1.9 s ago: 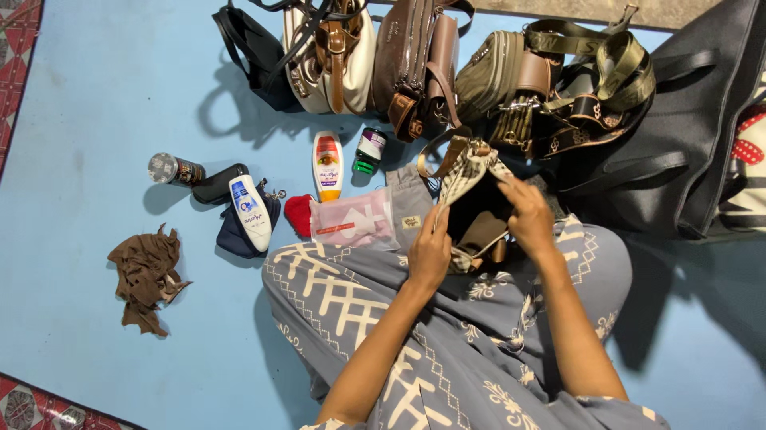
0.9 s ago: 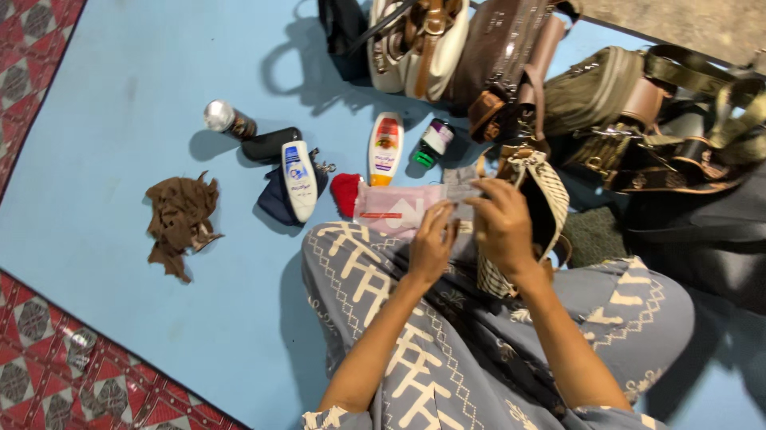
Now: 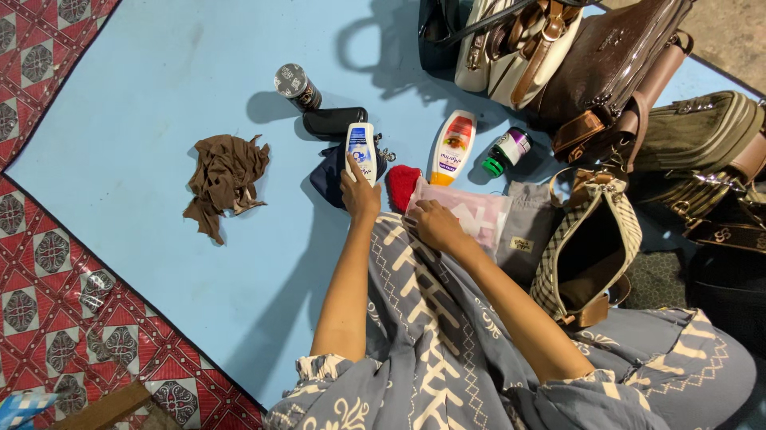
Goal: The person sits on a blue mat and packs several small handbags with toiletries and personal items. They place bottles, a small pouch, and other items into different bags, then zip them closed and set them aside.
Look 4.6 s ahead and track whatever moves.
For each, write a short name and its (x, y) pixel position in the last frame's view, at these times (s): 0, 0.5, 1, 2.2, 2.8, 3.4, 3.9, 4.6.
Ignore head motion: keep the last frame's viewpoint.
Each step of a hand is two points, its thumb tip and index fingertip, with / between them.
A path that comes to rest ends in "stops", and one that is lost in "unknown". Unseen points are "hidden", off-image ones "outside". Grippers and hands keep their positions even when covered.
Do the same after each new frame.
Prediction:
beige checkered handbag with tan strap: (589, 248) (589, 248) (561, 243) (622, 286) (655, 292) (671, 292) (671, 272) (674, 264)
white lotion bottle with blue label: (360, 155) (429, 160) (555, 190) (657, 275) hidden hidden hidden hidden
left hand: (379, 187)/(345, 155) (432, 199)/(412, 173) (482, 240)/(484, 227) (590, 281)/(584, 239) (600, 292)/(615, 259) (642, 293)/(650, 257) (496, 207)/(495, 194) (452, 181)/(428, 158)
right hand: (420, 221)/(411, 214) (436, 196)/(442, 181) (532, 201)/(526, 193) (636, 299)/(668, 270) (626, 292)/(664, 297) (666, 281)/(688, 259) (694, 276)/(702, 264) (704, 287)/(709, 272)

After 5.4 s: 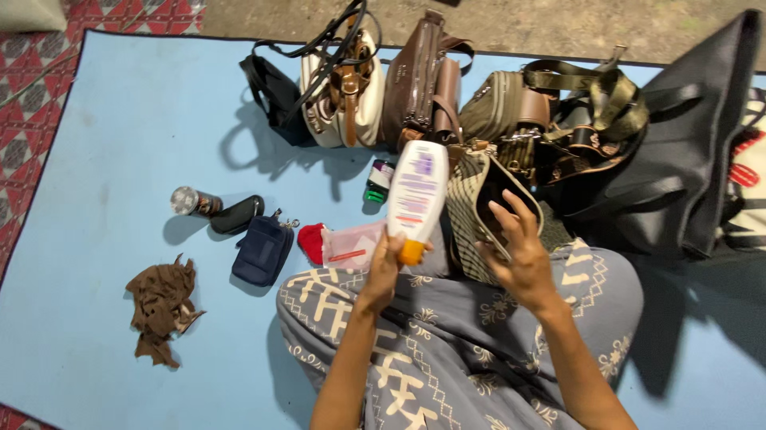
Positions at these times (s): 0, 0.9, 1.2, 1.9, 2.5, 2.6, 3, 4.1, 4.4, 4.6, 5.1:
beige checkered handbag with tan strap: (488, 213) (481, 222) (467, 230) (474, 219) (478, 221) (478, 220) (448, 215) stops
white lotion bottle with orange cap: (416, 198) (522, 211) (485, 214) (479, 233) (474, 247) hidden hidden hidden hidden (458, 220) (458, 220)
left hand: (399, 233)/(414, 221) (472, 242)/(463, 208) (446, 255)/(433, 219) (460, 253)/(452, 214) (463, 245)/(454, 207) (471, 248)/(460, 212) (450, 239)/(431, 205) (353, 232)/(341, 211) (326, 236)/(315, 215) (307, 237)/(300, 215) (206, 198)/(159, 187)
right hand: (483, 245)/(495, 210) (509, 230)/(511, 220) (494, 237)/(502, 219) (476, 250)/(468, 228) (501, 243)/(489, 218) (496, 237)/(486, 215) (467, 226)/(459, 217) (360, 235)/(352, 225) (336, 243)/(322, 228) (320, 243)/(304, 225) (300, 240)/(281, 225)

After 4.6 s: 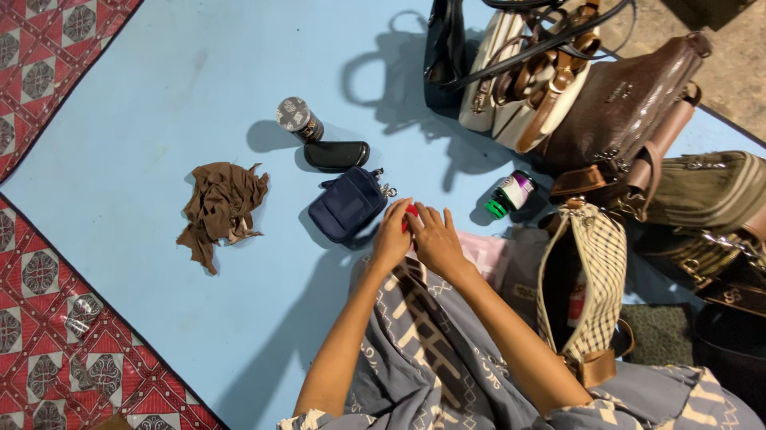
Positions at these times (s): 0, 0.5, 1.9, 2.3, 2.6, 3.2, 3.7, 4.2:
black printed can with clear lid: (299, 119) (299, 119) (422, 183) (540, 310) (607, 396) outside outside outside
left hand: (405, 225)/(409, 199) (315, 127)/(277, 94) (424, 198)/(402, 153) (553, 358)/(527, 260) outside/(601, 351) outside/(636, 402) outside/(631, 406) outside/(624, 396)
right hand: (417, 240)/(410, 213) (395, 223)/(383, 198) (457, 250)/(462, 211) (515, 340)/(563, 303) outside/(623, 394) outside/(653, 402) outside/(687, 412) outside/(636, 412)

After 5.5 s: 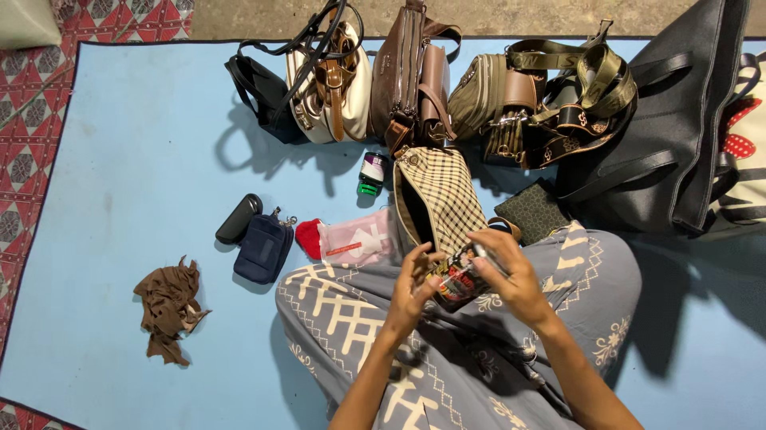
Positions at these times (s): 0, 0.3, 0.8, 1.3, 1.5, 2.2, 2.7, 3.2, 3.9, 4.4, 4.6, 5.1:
beige checkered handbag with tan strap: (438, 201) (438, 201) (438, 201) (438, 201) (438, 201) (438, 190) (442, 198) (456, 190) (454, 187) (460, 190) (461, 189) (450, 191)
black printed can with clear lid: (458, 277) (451, 286) (472, 289) (446, 275) (447, 272) (437, 207) (453, 183) (459, 192) (456, 193) (455, 193) (455, 196) hidden
left hand: (439, 281)/(430, 247) (436, 259)/(455, 268) (440, 261)/(450, 273) (407, 254)/(425, 258) (411, 252)/(428, 257) (445, 240)/(439, 224) (454, 229)/(432, 199) (478, 245)/(446, 207) (470, 246)/(448, 210) (476, 254)/(440, 211) (479, 251)/(444, 209) (488, 273)/(466, 225)
right hand: (472, 266)/(466, 238) (458, 295)/(453, 265) (502, 288)/(485, 271) (451, 298)/(457, 247) (451, 279)/(465, 242) (455, 232)/(467, 194) (456, 200)/(486, 162) (453, 208)/(466, 168) (459, 206)/(451, 194) (473, 201)/(470, 185) (476, 211)/(462, 189) (416, 182)/(413, 176)

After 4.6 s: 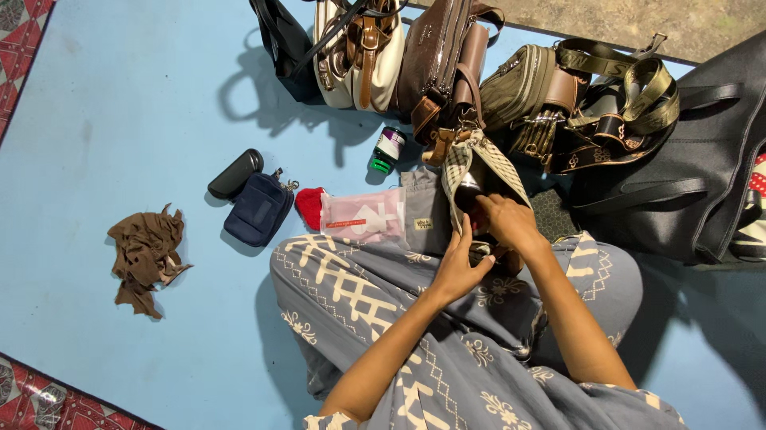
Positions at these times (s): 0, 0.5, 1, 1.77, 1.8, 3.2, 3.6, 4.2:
beige checkered handbag with tan strap: (483, 195) (476, 195) (480, 189) (480, 211) (478, 212) (480, 198) (480, 204) (475, 210)
small dark bottle with green cap: (387, 149) (387, 149) (392, 147) (449, 153) (462, 154) (475, 225) hidden hidden
left hand: (493, 260)/(463, 212) (497, 283)/(486, 232) (489, 293)/(489, 248) (475, 280)/(485, 243) (474, 281)/(485, 242) (454, 262)/(454, 238) (436, 192)/(434, 186) (447, 144)/(448, 144)
right hand: (491, 219)/(481, 194) (441, 180)/(440, 173) (397, 160)/(379, 147) (431, 178)/(463, 136) (448, 179)/(486, 136) (517, 241)/(515, 229) (468, 154)/(469, 144) (466, 150)/(470, 143)

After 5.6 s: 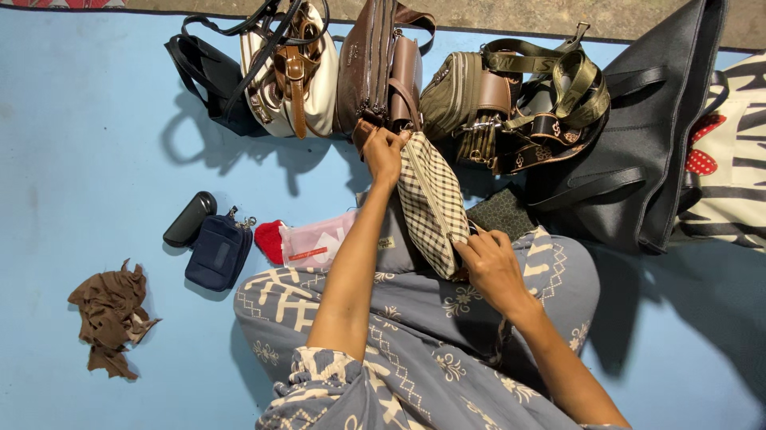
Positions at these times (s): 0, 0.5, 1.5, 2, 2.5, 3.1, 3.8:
beige checkered handbag with tan strap: (432, 205) (430, 208) (415, 216) (398, 221) (410, 223) (408, 205) (387, 213)
left hand: (405, 132)/(397, 141) (442, 218)/(423, 233) (392, 225)/(386, 237) (373, 230)/(368, 240) (401, 232)/(393, 238) (427, 235)/(408, 238) (396, 231)/(398, 252)
right hand: (468, 258)/(456, 241) (458, 264)/(459, 256) (480, 236)/(486, 223) (576, 207)/(582, 194) (515, 199)/(504, 182) (420, 286)/(412, 260) (419, 276)/(439, 245)

